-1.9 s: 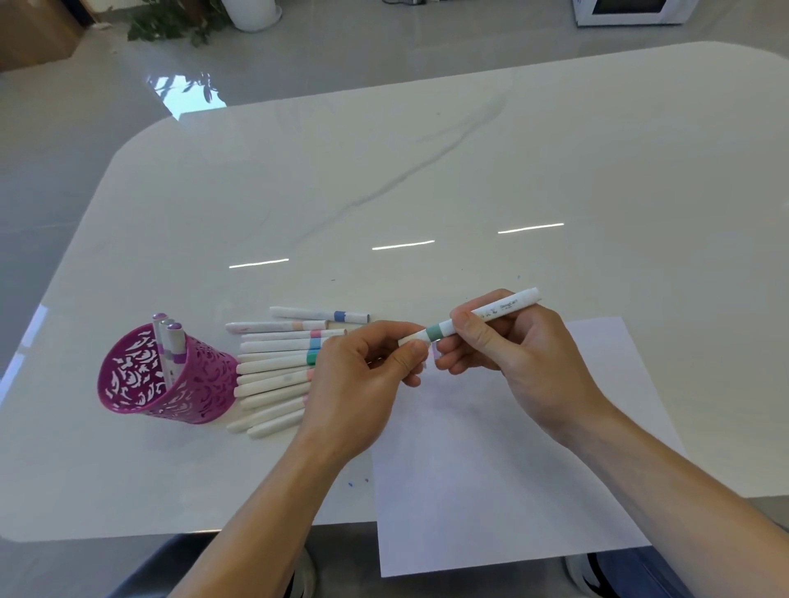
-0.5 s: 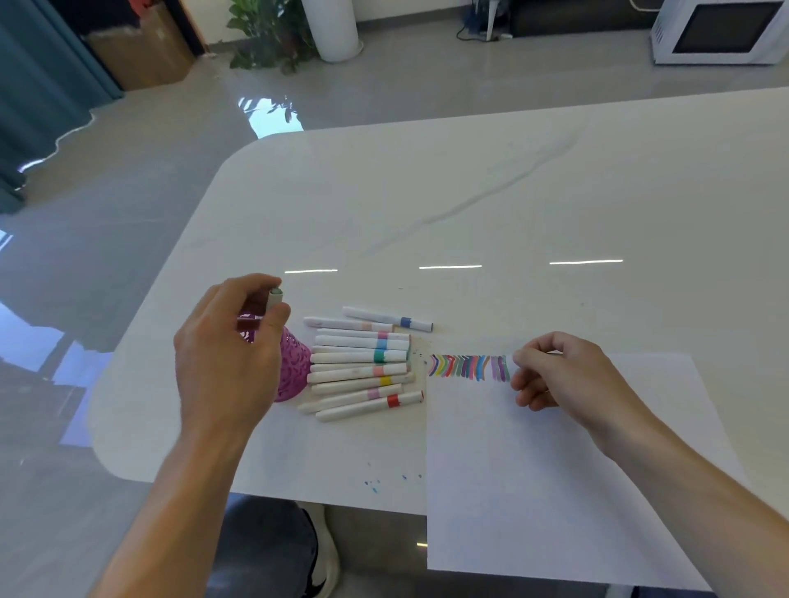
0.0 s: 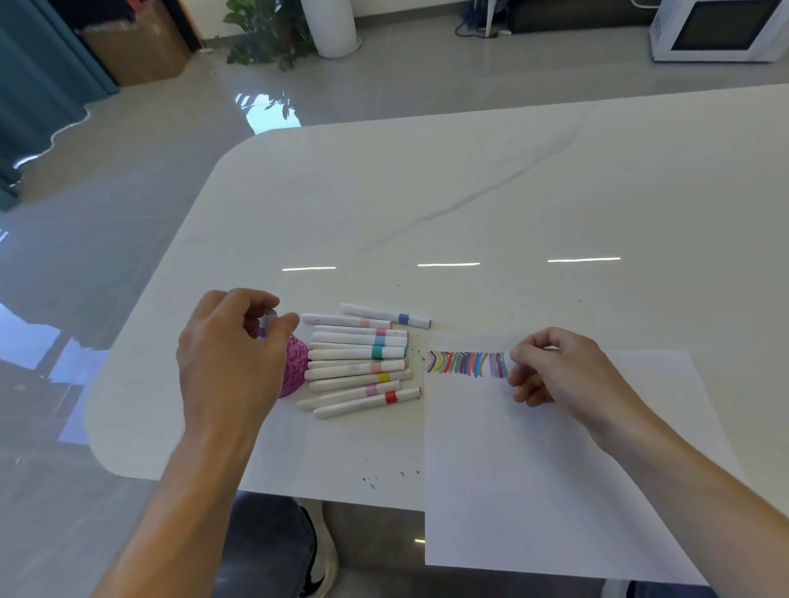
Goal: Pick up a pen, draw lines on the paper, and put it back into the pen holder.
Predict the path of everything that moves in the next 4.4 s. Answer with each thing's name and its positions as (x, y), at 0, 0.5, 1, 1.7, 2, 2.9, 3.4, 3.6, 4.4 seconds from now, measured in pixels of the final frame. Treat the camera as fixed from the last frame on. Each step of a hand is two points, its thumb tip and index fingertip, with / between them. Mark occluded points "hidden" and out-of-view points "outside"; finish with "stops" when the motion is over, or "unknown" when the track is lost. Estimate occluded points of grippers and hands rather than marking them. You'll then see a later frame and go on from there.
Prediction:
white marker with red band: (366, 403) (366, 403) (420, 393) (448, 378) (501, 355) (568, 359) (548, 329) (547, 349) (549, 352)
left hand: (294, 314)/(275, 299) (411, 394)/(400, 380) (416, 392)/(416, 384) (447, 349)/(458, 323) (472, 341)/(466, 324) (458, 357)/(475, 354) (463, 390)/(468, 379) (465, 395)/(468, 385) (465, 396)/(467, 388)
right hand: (517, 353)/(515, 360) (532, 355)/(530, 360) (535, 355)/(532, 362) (519, 350)/(517, 358) (487, 348)/(484, 366) (518, 354)/(572, 391) (538, 334)/(512, 328) (546, 342)/(510, 337) (518, 348)/(524, 355)

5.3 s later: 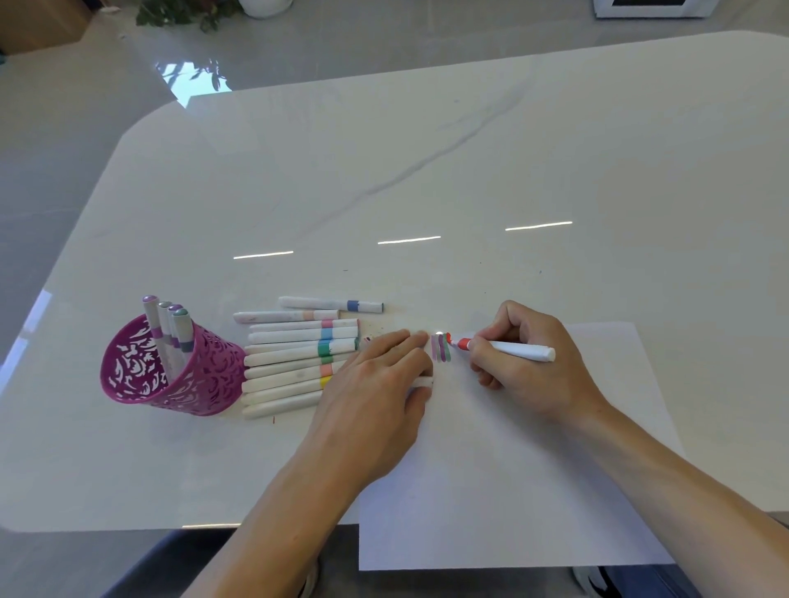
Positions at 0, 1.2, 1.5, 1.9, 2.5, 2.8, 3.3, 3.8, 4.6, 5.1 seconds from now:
white marker with red band: (505, 349) (524, 325) (516, 291) (524, 295) (491, 307) (496, 312) (453, 301) (339, 304) (130, 305) (175, 326)
left hand: (424, 389)/(430, 378) (427, 378)/(432, 368) (426, 337)/(431, 326) (423, 339)/(435, 325) (423, 330)/(440, 333) (425, 329)/(443, 335) (407, 311)/(418, 308) (330, 277)/(329, 261) (79, 281)/(83, 237) (178, 324)/(166, 316)
right hand: (466, 338)/(493, 350) (490, 320)/(500, 322) (495, 290)/(491, 293) (512, 286)/(508, 302) (479, 299)/(475, 316) (485, 302)/(481, 318) (478, 298)/(468, 304) (490, 323)/(484, 330) (485, 329)/(479, 337) (486, 342)/(482, 351)

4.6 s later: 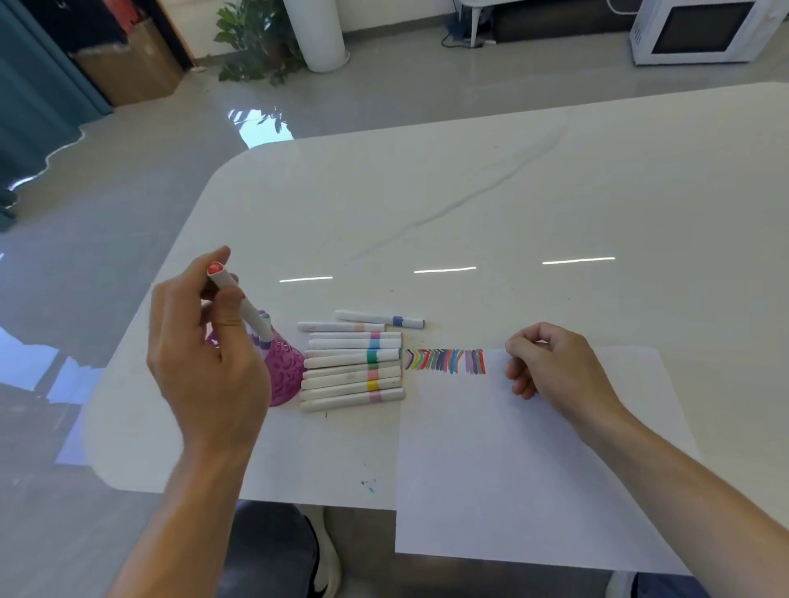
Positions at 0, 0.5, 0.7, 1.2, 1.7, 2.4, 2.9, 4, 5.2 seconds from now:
white marker with red band: (242, 303) (262, 325) (264, 325) (264, 335) stops
white marker with lilac band: (353, 399) (353, 399) (353, 399) (353, 399) (393, 403) (481, 375) (514, 391) (521, 402) (537, 358)
left hand: (219, 282)/(222, 252) (267, 323)/(258, 316) (267, 327)/(255, 324) (361, 377)/(363, 366) (395, 397)/(396, 384) (457, 352)/(465, 333) (485, 381)/(496, 384) (478, 387)/(493, 397) (472, 398)/(479, 382)
right hand: (515, 346)/(510, 353) (516, 357)/(512, 365) (518, 365)/(514, 372) (538, 384)/(538, 395) (541, 397)/(539, 409) (472, 387)/(467, 379) (490, 387)/(515, 401) (490, 392)/(557, 419) (515, 347)/(512, 346)

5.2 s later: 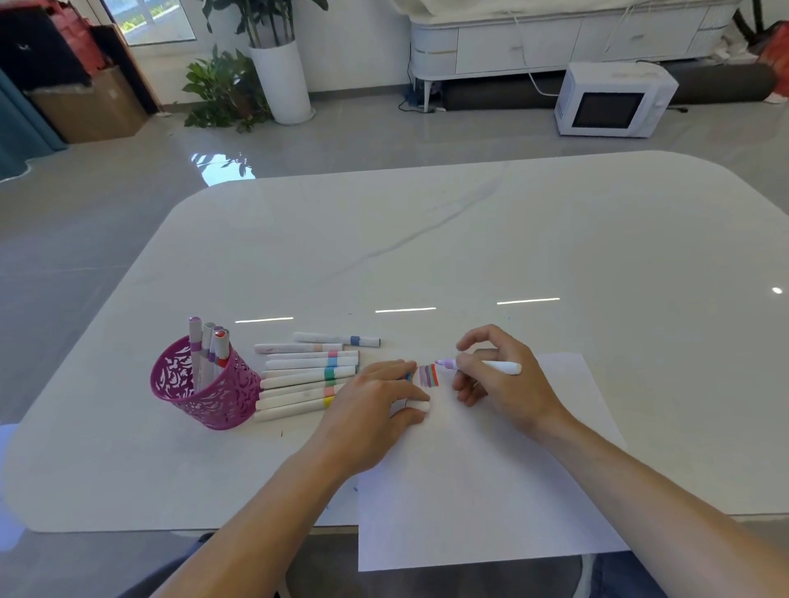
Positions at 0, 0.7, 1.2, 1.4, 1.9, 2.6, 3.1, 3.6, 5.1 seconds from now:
white marker with lilac band: (481, 366) (480, 371) (480, 372) (482, 372) (486, 373) (481, 323) (472, 332) (459, 340) (193, 307)
left hand: (424, 407)/(431, 393) (424, 406)/(429, 390) (424, 406)/(430, 391) (424, 406)/(429, 392) (423, 406)/(431, 393) (411, 360)/(422, 354) (401, 359)/(419, 350) (407, 359)/(418, 374) (198, 298)/(198, 286)
right hand: (461, 358)/(459, 357) (459, 367)/(473, 374) (455, 371)/(477, 374) (455, 373)/(480, 373) (461, 378)/(483, 375) (459, 322)/(449, 326) (461, 327)/(468, 333) (452, 338)/(454, 343) (467, 359)/(460, 360)

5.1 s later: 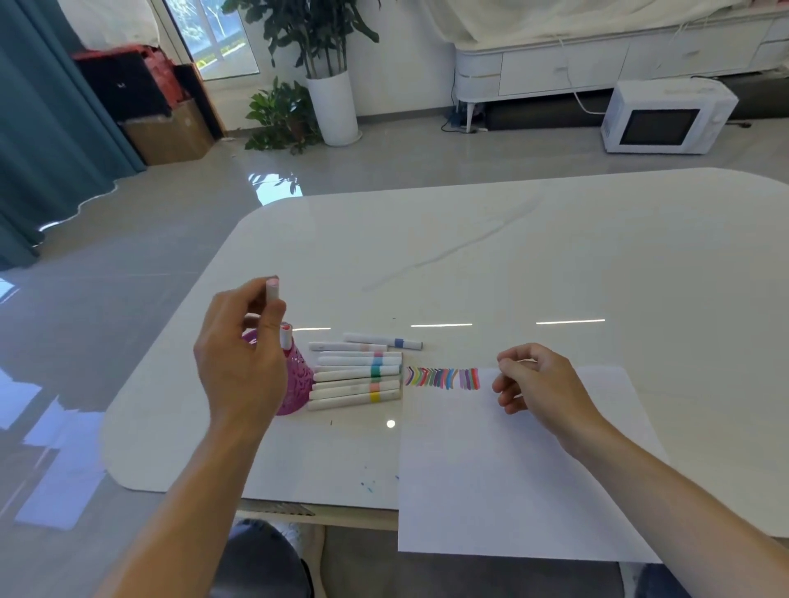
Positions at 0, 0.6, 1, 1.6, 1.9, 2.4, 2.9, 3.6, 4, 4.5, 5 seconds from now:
white marker with lilac band: (271, 300) (277, 339) (284, 347) stops
white marker with yellow band: (353, 399) (353, 399) (353, 399) (392, 396) (396, 378) (455, 358) (504, 382) (496, 397) (508, 361) (528, 375) (527, 361)
left hand: (276, 292)/(275, 283) (291, 332)/(287, 323) (355, 353)/(359, 338) (394, 392)/(397, 385) (398, 375)/(399, 378) (441, 353)/(452, 333) (478, 377)/(485, 374) (456, 392)/(471, 404) (450, 382)/(456, 373) (463, 401)/(469, 392) (463, 404)/(468, 397)
right hand: (506, 363)/(499, 364) (506, 367)/(498, 363) (510, 366)/(502, 362) (508, 365)/(502, 362) (509, 364)/(502, 364) (460, 370)/(459, 363) (478, 387)/(481, 390) (473, 400)/(513, 417) (507, 365)/(518, 392) (515, 354)/(497, 356) (497, 353)/(496, 363)

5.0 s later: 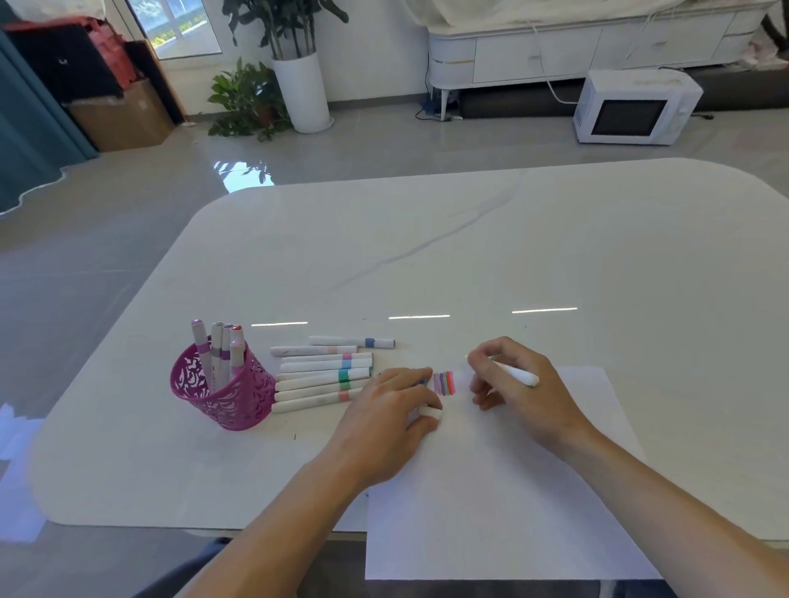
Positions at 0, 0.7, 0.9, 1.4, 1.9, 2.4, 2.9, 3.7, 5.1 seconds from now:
white marker with yellow band: (504, 370) (498, 376) (497, 377) (501, 379) (504, 381) (508, 376) (503, 341) (504, 360) (467, 382)
left hand: (437, 412)/(443, 403) (436, 412)/(443, 402) (436, 412)/(443, 402) (437, 413)/(442, 399) (437, 412)/(444, 400) (438, 413)/(443, 401) (433, 392)/(438, 379) (422, 395)/(443, 390) (416, 393)/(428, 393)
right hand: (472, 357)/(472, 368) (479, 376)/(492, 379) (477, 377)/(491, 380) (485, 382)/(495, 384) (485, 383)/(498, 386) (489, 378)/(503, 385) (483, 338)/(480, 344) (500, 342)/(498, 362) (464, 374)/(454, 385)

